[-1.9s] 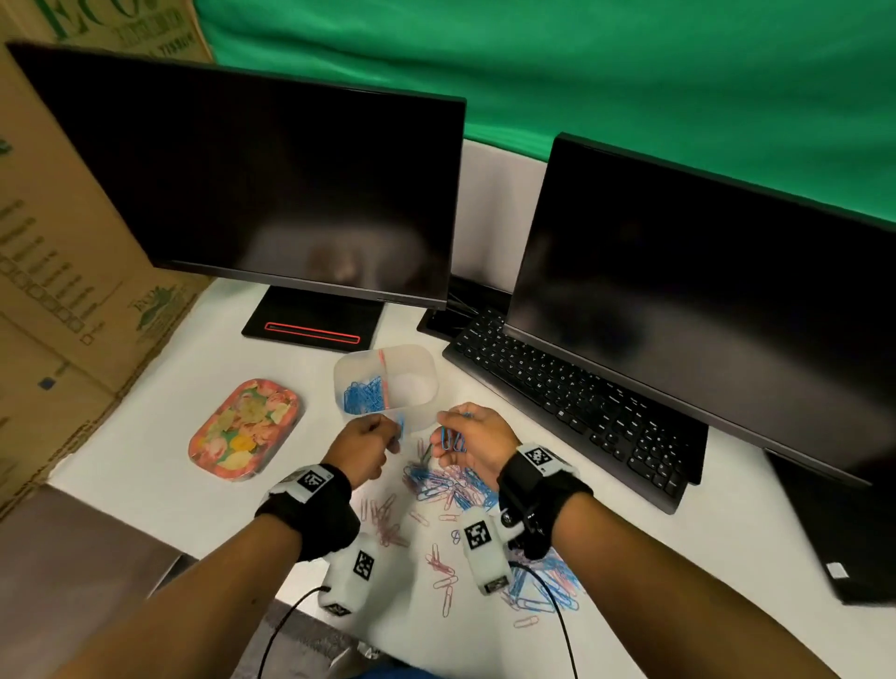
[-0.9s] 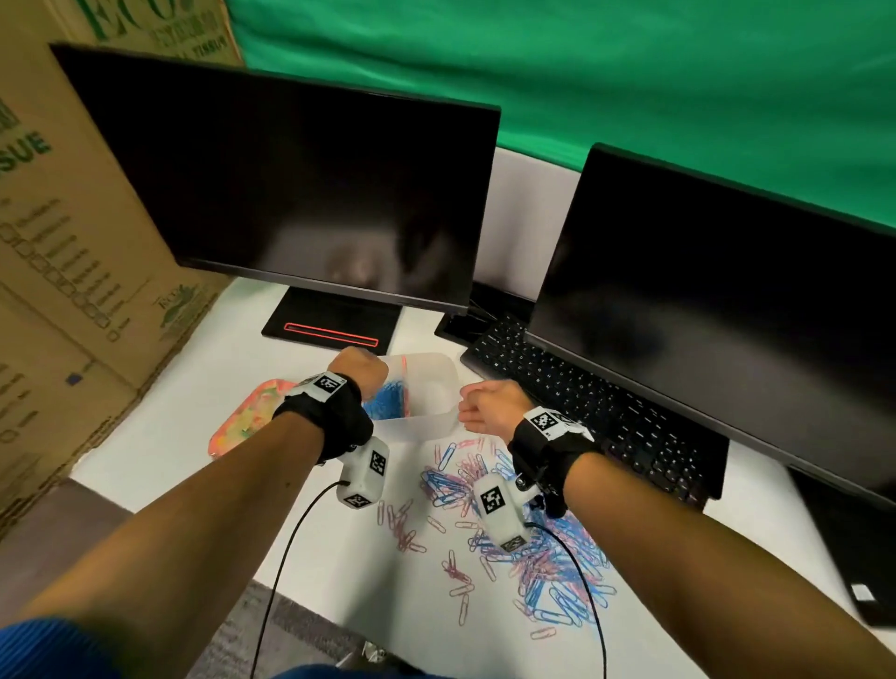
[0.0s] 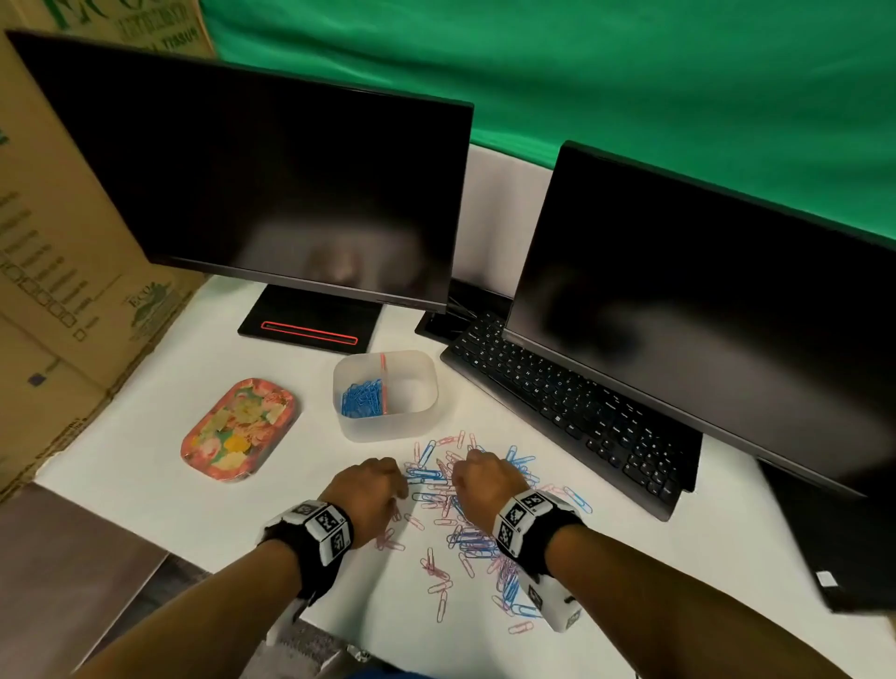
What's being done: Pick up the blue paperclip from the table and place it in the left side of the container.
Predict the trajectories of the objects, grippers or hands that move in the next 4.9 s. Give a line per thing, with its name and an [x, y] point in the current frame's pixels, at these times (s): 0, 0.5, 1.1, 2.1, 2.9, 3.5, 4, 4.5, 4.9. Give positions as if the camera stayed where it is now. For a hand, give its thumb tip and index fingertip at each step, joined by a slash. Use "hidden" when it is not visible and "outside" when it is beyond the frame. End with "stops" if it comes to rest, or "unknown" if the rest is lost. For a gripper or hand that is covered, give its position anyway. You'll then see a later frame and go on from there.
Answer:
left hand: [392, 497]/[406, 490] [397, 495]/[397, 482] [380, 464]/[399, 444] [412, 479]/[420, 474] [388, 451]/[406, 447] [341, 377]/[354, 377] [386, 434]/[396, 432] [388, 471]/[396, 468] [398, 467]/[401, 463]
right hand: [467, 482]/[460, 475] [434, 472]/[434, 463] [442, 480]/[425, 464] [449, 448]/[447, 446] [440, 422]/[440, 422] [409, 369]/[392, 387] [448, 442]/[427, 437] [446, 461]/[430, 455] [438, 463]/[422, 462]

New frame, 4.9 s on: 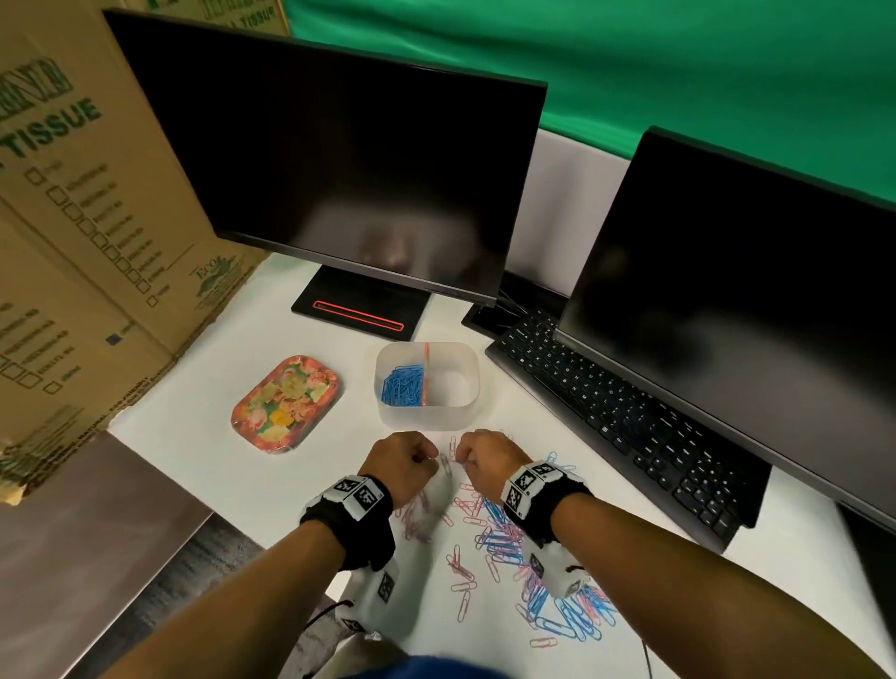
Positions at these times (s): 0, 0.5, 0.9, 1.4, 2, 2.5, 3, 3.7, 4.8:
small bunch of blue paperclips: hidden hidden hidden hidden [501, 472] [497, 471] [509, 476] [448, 475] hidden
left hand: [433, 460]/[436, 457] [466, 451]/[477, 450] [439, 471]/[455, 474] [485, 478]/[491, 481] [497, 455]/[502, 457] [486, 444]/[493, 452] [503, 459]/[509, 463] [459, 453]/[466, 458] [506, 461]/[520, 459]
right hand: [473, 461]/[457, 458] [517, 478]/[501, 476] [509, 509]/[507, 503] [497, 492]/[493, 494] [504, 504]/[499, 494] [521, 487]/[506, 490] [530, 492]/[514, 503] [567, 505]/[559, 523] [551, 484]/[542, 480]

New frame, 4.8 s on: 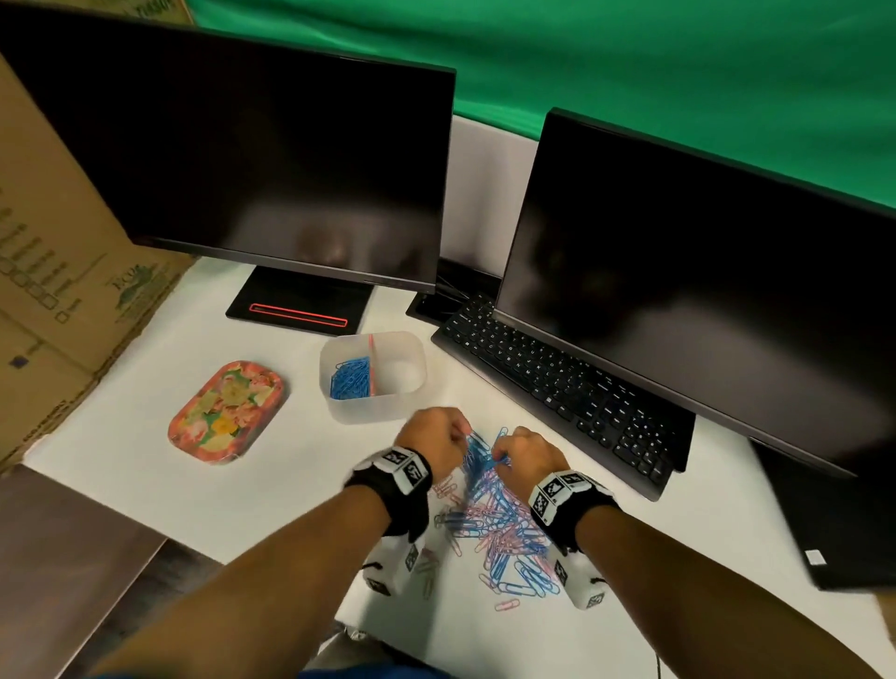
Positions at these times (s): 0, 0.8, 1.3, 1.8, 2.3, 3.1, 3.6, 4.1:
tangled bunch of blue paperclips: hidden [532, 449] [533, 464] [471, 435] [476, 431] [481, 396] [494, 374] [475, 406]
pink paperclip: hidden hidden hidden hidden hidden [425, 463] [420, 445] [418, 430]
left hand: [457, 440]/[470, 436] [465, 454]/[472, 457] [458, 422]/[459, 423] [453, 403]/[450, 405] [456, 452]/[468, 422] [424, 463]/[432, 466] [408, 437]/[425, 447] [410, 426]/[421, 435]
right hand: [503, 457]/[494, 454] [536, 463]/[533, 451] [527, 459]/[523, 448] [470, 441]/[470, 447] [489, 428]/[482, 445] [501, 393]/[499, 405] [504, 366]/[504, 379] [478, 392]/[469, 396]

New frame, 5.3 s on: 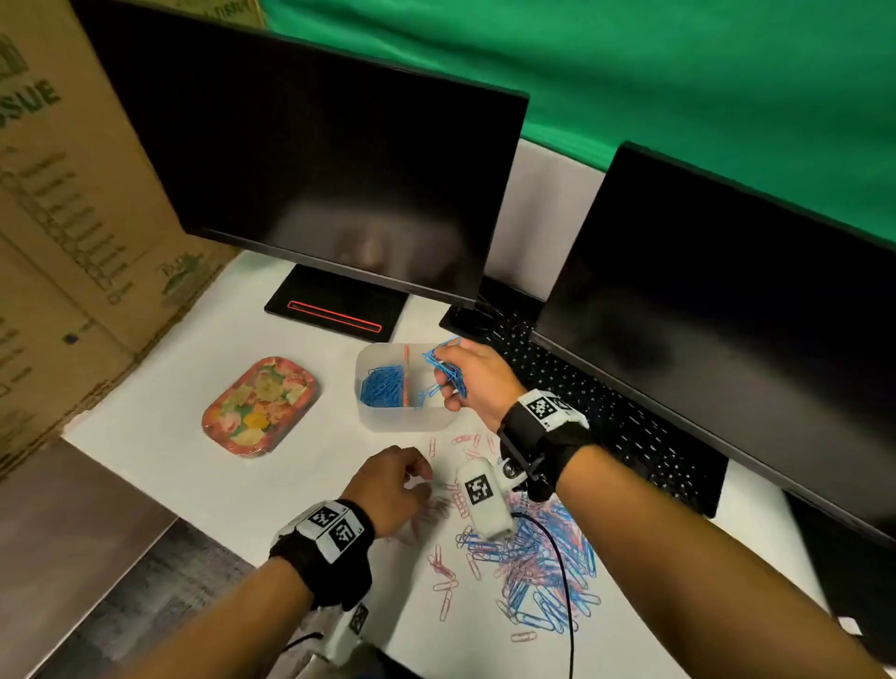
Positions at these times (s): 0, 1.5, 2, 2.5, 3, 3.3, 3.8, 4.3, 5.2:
small bunch of blue paperclips: hidden hidden hidden hidden [611, 609] [590, 612] [556, 617] [545, 614] [448, 411]
left hand: [426, 490]/[432, 481] [457, 533]/[469, 534] [456, 530]/[465, 523] [467, 507]/[485, 503] [548, 619]/[548, 604] [528, 598]/[524, 599] [504, 555]/[514, 558] [501, 520]/[511, 530] [376, 346]/[389, 362]
right hand: [437, 354]/[439, 361] [534, 586]/[520, 575] [524, 592]/[511, 586] [552, 544]/[544, 528] [588, 610]/[593, 611] [557, 627]/[562, 602] [549, 616]/[553, 593] [557, 611]/[556, 595] [441, 423]/[446, 436]

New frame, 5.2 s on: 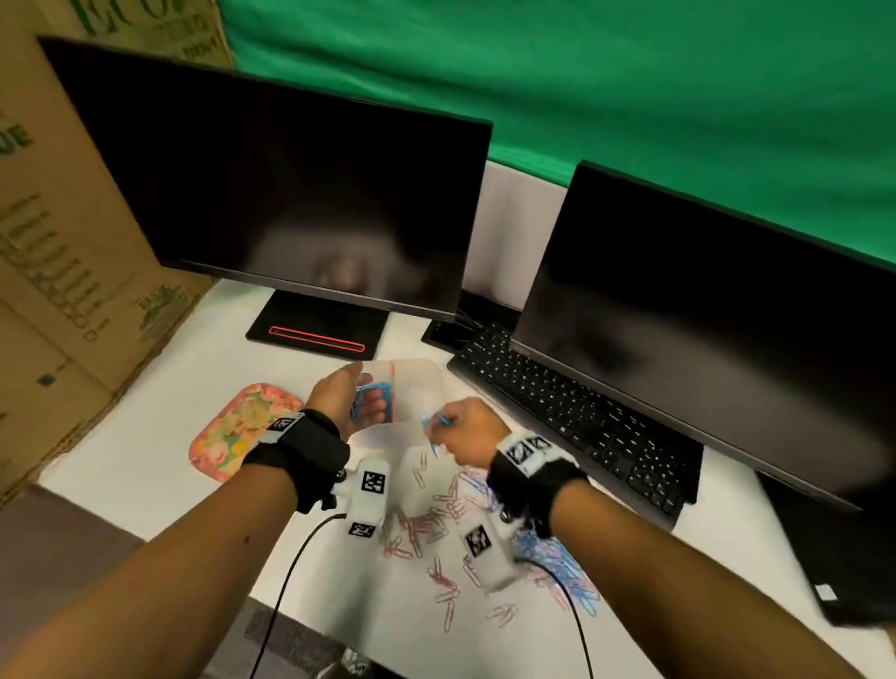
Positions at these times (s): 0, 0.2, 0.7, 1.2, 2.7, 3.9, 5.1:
small bunch of blue paperclips: [437, 421] [385, 389] hidden hidden hidden hidden hidden
left hand: [362, 364]/[376, 379] [356, 353]/[364, 372] [390, 377]/[401, 374] [492, 515]/[505, 516] [486, 452]/[488, 442] [486, 456]/[484, 449] [497, 455]/[497, 452]
right hand: [431, 434]/[437, 446] [384, 392]/[389, 388] [432, 400]/[420, 394] [610, 542]/[594, 536] [552, 467]/[544, 449] [549, 487]/[531, 481] [550, 476]/[544, 481]

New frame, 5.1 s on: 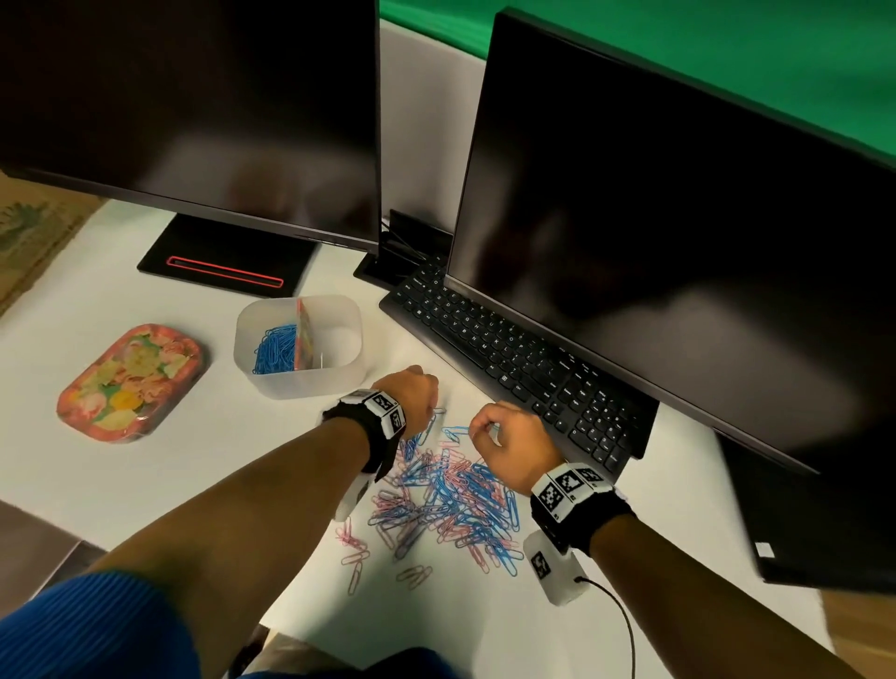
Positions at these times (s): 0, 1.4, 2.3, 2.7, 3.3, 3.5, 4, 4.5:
small bunch of blue paperclips: hidden [513, 415] [398, 379] [284, 343] hidden hidden hidden hidden
blue paperclip: hidden [430, 417] [347, 343] hidden hidden hidden hidden hidden
left hand: [428, 406]/[430, 402] [430, 425]/[416, 406] [341, 356]/[336, 359] [251, 345]/[251, 334] [335, 368]/[348, 360] [376, 429]/[395, 422] [385, 451]/[387, 439] [360, 431]/[376, 422]
right hand: [480, 432]/[472, 438] [514, 395]/[513, 404] [383, 357]/[380, 363] [279, 330]/[278, 330] [447, 413]/[431, 412] [457, 445]/[435, 444] [408, 436]/[422, 446] [429, 429]/[427, 418]

